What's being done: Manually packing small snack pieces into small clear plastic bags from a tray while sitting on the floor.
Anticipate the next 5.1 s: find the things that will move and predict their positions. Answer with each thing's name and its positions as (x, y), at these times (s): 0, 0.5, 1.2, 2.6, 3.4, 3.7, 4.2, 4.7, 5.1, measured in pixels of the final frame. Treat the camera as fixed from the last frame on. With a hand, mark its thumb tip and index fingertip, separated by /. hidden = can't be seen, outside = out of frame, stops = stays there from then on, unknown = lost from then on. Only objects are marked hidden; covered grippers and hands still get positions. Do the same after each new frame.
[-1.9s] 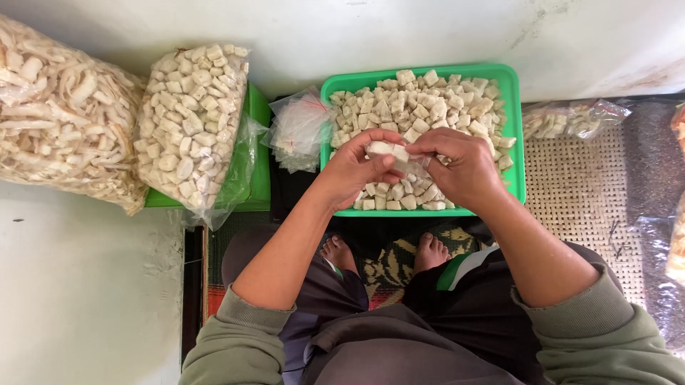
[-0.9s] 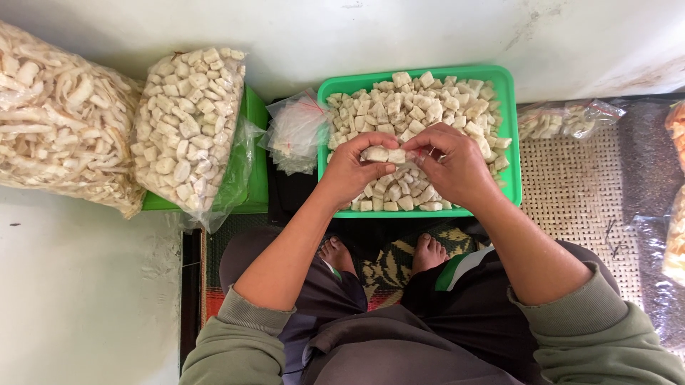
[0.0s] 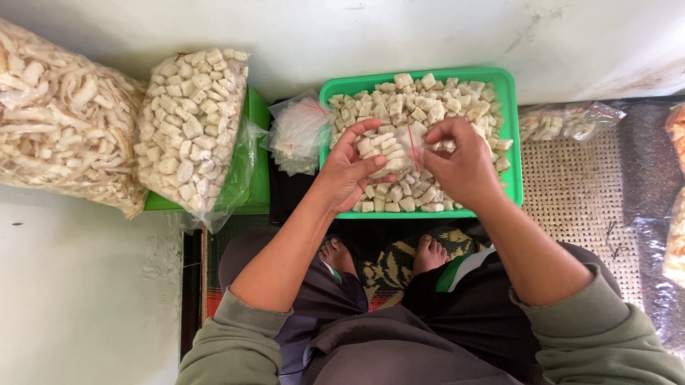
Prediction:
small clear zip bag with red seal line: (392, 150) (390, 155) (366, 135) (348, 129) (337, 126) (328, 116) (329, 116) stops
small off-white snack piece: hidden hidden hidden hidden hidden hidden hidden (340, 164) (352, 156)
left hand: (385, 159)/(377, 123) (388, 164)/(383, 133) (361, 145)/(353, 118) (344, 138)/(334, 111) (333, 133)/(322, 107) (324, 121)/(311, 101) (326, 120)/(312, 101) stops
right hand: (415, 151)/(435, 144) (411, 162)/(412, 154) (395, 179)/(390, 174) (346, 179)/(350, 182) (337, 173)/(337, 175) (330, 171)/(334, 175) (334, 174)/(334, 176) (346, 172)/(342, 164) (357, 156)/(351, 150)

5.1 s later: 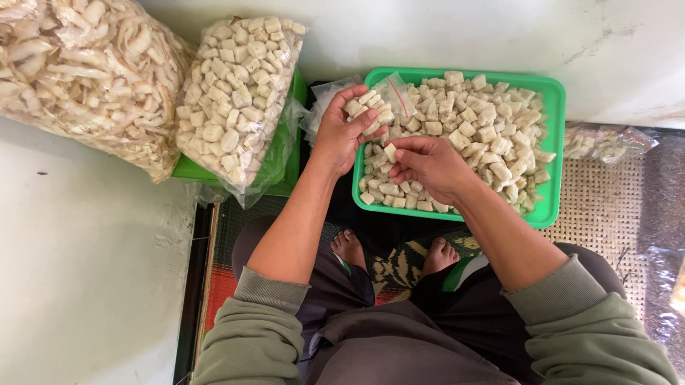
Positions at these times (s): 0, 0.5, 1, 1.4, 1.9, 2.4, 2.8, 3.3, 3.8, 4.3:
small clear zip bag with red seal line: (379, 106) (390, 119) (410, 137) (416, 141) (417, 142) (416, 145) (416, 148) (415, 145) (419, 140) (414, 139)
small off-white snack piece: (391, 153) (442, 120) (443, 135) (443, 138) (438, 145) (438, 147) (428, 150) hidden hidden hidden
left hand: (376, 111)/(363, 89) (388, 126)/(378, 102) (404, 144)/(401, 119) (410, 147)/(408, 122) (413, 150)/(410, 121) (413, 152)/(411, 124) (414, 156)/(414, 129) (412, 150)/(409, 123) (422, 168)/(422, 117) (417, 166)/(424, 121)
right hand: (397, 154)/(390, 146) (452, 126)/(456, 117) (452, 144)/(455, 129) (450, 148)/(456, 130) (454, 147)/(452, 136) (450, 153)/(452, 139) (438, 154)/(443, 143) (439, 148)/(436, 143) (435, 146)/(437, 138) (435, 145)/(430, 134)

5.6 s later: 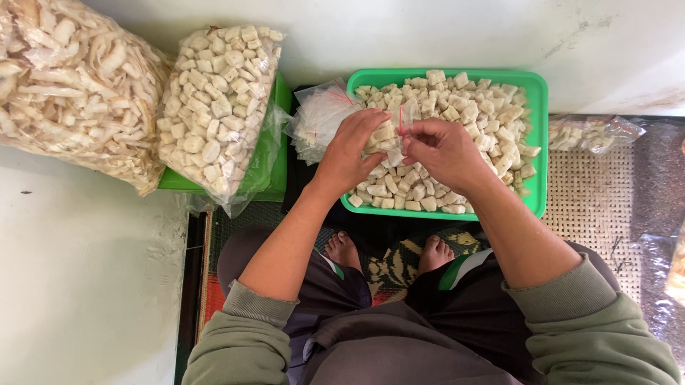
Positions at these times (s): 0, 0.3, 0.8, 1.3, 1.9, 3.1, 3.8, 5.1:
small clear zip bag with red seal line: (390, 134) (374, 119) (355, 109) (349, 110) (345, 111) (357, 112) (361, 113) (384, 125)
left hand: (387, 156)/(389, 113) (374, 146)/(371, 102) (358, 134)/(350, 88) (354, 132)/(340, 87) (352, 132)/(337, 88) (358, 141)/(351, 93) (361, 144)/(356, 96) (381, 151)/(380, 106)
right hand: (409, 145)/(403, 134) (425, 121)/(422, 113) (414, 128)/(407, 121) (393, 123)/(389, 121) (389, 156)/(386, 155) (401, 195)/(400, 190) (397, 191)/(401, 188) (437, 142)/(438, 123)

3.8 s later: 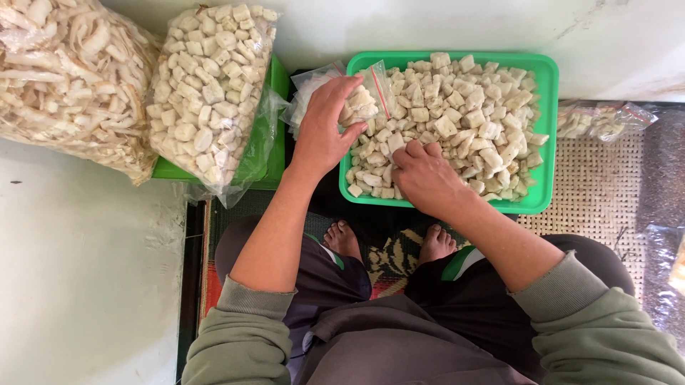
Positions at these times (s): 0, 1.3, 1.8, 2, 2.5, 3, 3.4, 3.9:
small clear zip bag with red seal line: (365, 98) (389, 111) (411, 129) (413, 131) (415, 140) (415, 143) (414, 147) (413, 153)
small off-white snack piece: hidden (437, 124) (442, 123) (442, 125) (433, 137) (429, 139) (425, 143) hidden
left hand: (364, 131)/(360, 80) (386, 139)/(385, 90) (403, 150)/(411, 106) (404, 152)/(414, 109) (405, 161)/(416, 116) (407, 165)/(421, 119) (405, 169)/(421, 121) (407, 174)/(425, 121)
right hand: (402, 180)/(405, 177) (445, 128)/(447, 108) (452, 127)/(455, 117) (455, 128)/(459, 116) (442, 142)/(445, 132) (437, 139)/(439, 132) (431, 146)/(434, 137) (425, 146)/(429, 138)

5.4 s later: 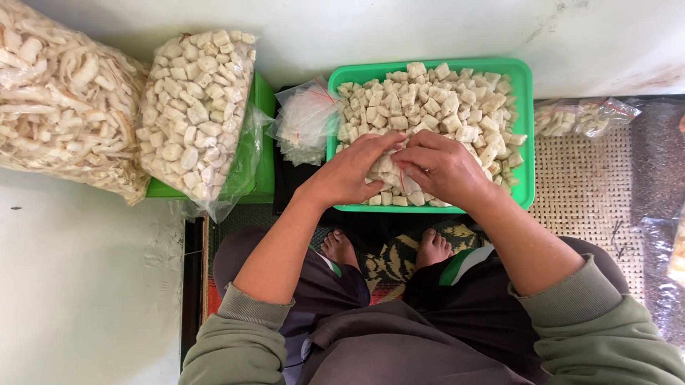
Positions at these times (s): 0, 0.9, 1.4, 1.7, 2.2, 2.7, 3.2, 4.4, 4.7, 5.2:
small clear zip bag with red seal line: (391, 166) (390, 155) (389, 147) (390, 156) (390, 160) (370, 139) (369, 136) (365, 136) (364, 136) (370, 138)
small off-white snack piece: hidden hidden hidden hidden hidden hidden hidden hidden (399, 160) (424, 136)
left hand: (379, 184)/(402, 135) (395, 188)/(386, 111) (386, 161)/(382, 127) (390, 169)/(385, 142) (395, 183)/(399, 141) (381, 165)/(374, 124) (381, 161)/(371, 119) (377, 160)/(364, 116) (376, 159)/(364, 115) (383, 162)/(372, 118)
right hand: (402, 163)/(397, 160) (424, 148)/(404, 154) (409, 145)/(408, 132) (410, 152)/(406, 149) (403, 148)/(403, 138) (452, 144)/(447, 137) (448, 169)/(444, 170) (401, 169)/(408, 166) (403, 167)/(403, 159) (431, 143)/(438, 125)

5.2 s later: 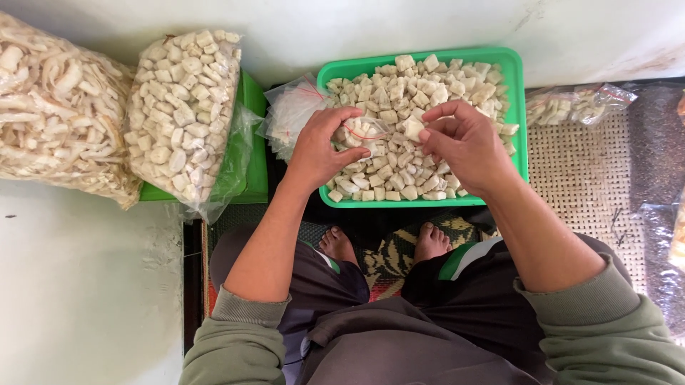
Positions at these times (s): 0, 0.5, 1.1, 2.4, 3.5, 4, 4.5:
small clear zip bag with red seal line: (360, 134) (371, 151) (380, 157) (381, 161) (349, 133) (340, 125) (337, 126)
small off-white snack piece: (413, 129) (398, 148) (394, 157) hidden hidden hidden hidden
left hand: (373, 157)/(360, 113) (379, 175)/(374, 131) (387, 185)/(385, 142) (387, 187)/(388, 144) (363, 157)/(350, 113) (353, 148)/(335, 106) (351, 147)/(332, 108)
right hand: (421, 135)/(427, 117) (408, 152)/(409, 143) (409, 158)/(399, 154) (406, 175)/(399, 168) (421, 136)/(411, 127) (402, 149)/(401, 148) (401, 143)/(401, 140)

